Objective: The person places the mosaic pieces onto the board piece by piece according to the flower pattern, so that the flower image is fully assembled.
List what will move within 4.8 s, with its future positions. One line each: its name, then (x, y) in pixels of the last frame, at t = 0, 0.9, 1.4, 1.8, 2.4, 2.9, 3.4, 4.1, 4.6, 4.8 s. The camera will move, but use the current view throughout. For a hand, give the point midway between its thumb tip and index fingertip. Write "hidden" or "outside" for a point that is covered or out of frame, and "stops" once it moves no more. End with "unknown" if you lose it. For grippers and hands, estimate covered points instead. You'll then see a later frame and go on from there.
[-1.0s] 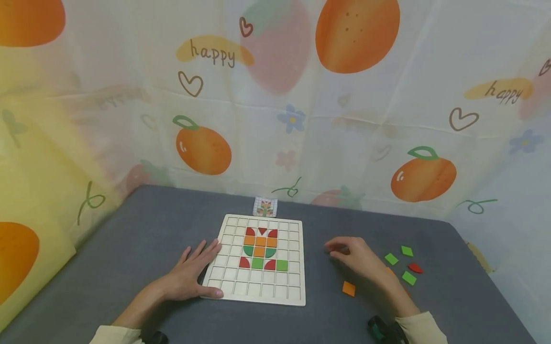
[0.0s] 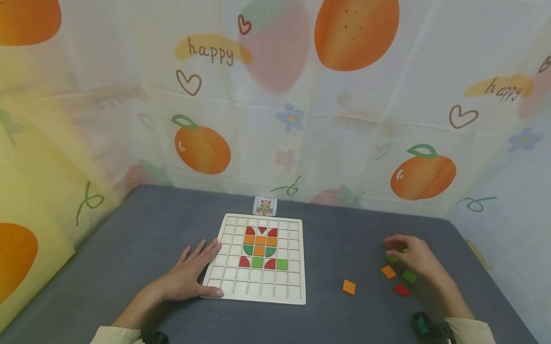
green square tile: (391, 258) (390, 256) (382, 257) (370, 252) (345, 247) (321, 244) (299, 244) (263, 250) (241, 253) (235, 255)
right hand: (377, 248) (381, 254) (374, 251) (362, 245) (337, 241) (313, 238) (291, 240) (255, 245) (233, 246) (227, 248)

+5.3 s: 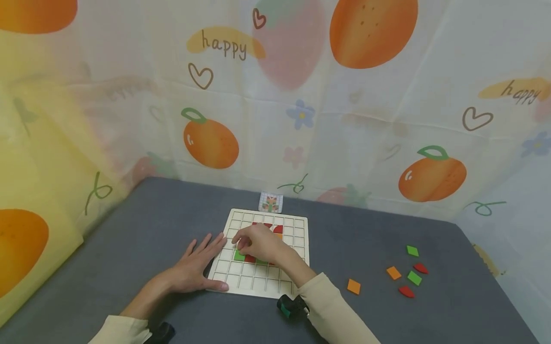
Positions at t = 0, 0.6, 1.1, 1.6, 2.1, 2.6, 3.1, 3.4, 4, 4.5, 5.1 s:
green square tile: (412, 250) (412, 250) (412, 250) (412, 250) (412, 250) (412, 250) (412, 250) (414, 250) (409, 252) (387, 253) (355, 251)
right hand: (231, 248) (229, 249) (245, 241) (287, 233) (335, 231) (379, 235) (401, 245) (402, 248) (400, 246) (377, 246) (346, 245)

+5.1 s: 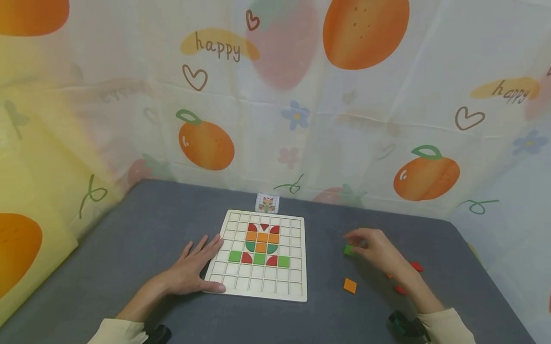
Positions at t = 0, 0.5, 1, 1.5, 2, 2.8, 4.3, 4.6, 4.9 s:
green square tile: (350, 250) (329, 249) (306, 250) (289, 252) (272, 257) (258, 267) stops
right hand: (342, 244) (321, 243) (298, 245) (280, 247) (265, 255) (248, 262) (249, 265) (251, 264) (265, 261)

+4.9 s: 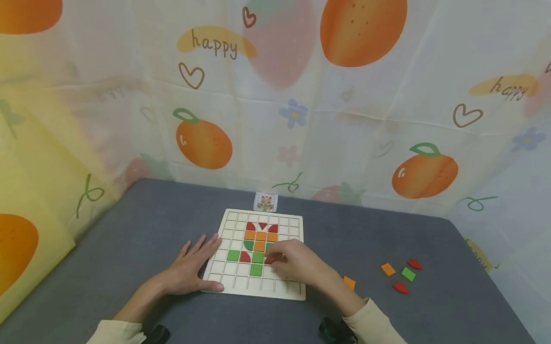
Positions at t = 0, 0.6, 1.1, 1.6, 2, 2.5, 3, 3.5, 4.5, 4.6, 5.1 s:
orange square tile: (350, 283) (350, 283) (350, 283) (346, 283) (329, 275) (302, 271) (280, 272) (270, 271) stops
right hand: (264, 260) (311, 262) (337, 279) (333, 275) (318, 268) (292, 265) (269, 266) (260, 265) (260, 267) (259, 266) (274, 261)

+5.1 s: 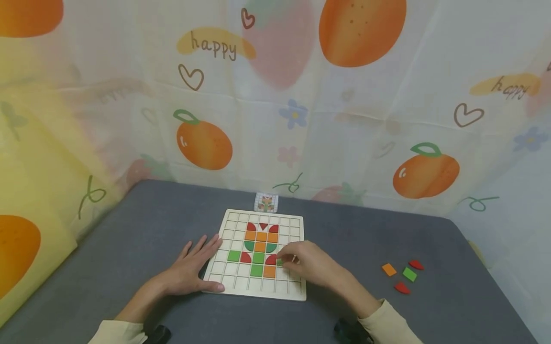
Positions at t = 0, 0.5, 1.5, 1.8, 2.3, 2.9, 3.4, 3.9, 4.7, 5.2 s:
orange square tile: (388, 269) (388, 269) (388, 269) (389, 270) (386, 267) (354, 258) (324, 254) (294, 257) (249, 264) (243, 270)
right hand: (275, 262) (320, 251) (378, 267) (379, 270) (374, 261) (346, 251) (317, 247) (285, 251) (241, 260) (236, 263)

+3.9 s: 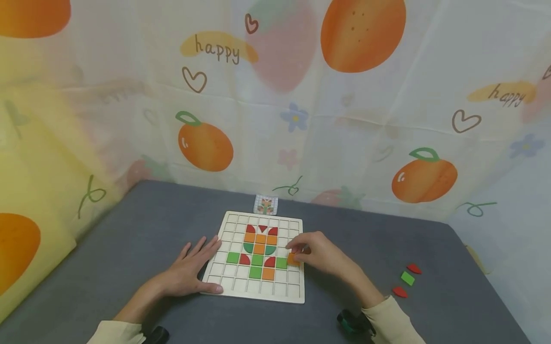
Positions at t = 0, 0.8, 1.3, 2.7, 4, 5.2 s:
orange square tile: (294, 259) (248, 265) (242, 271) stops
right hand: (284, 253) (240, 261) (235, 265) (235, 265) (327, 259) (389, 286)

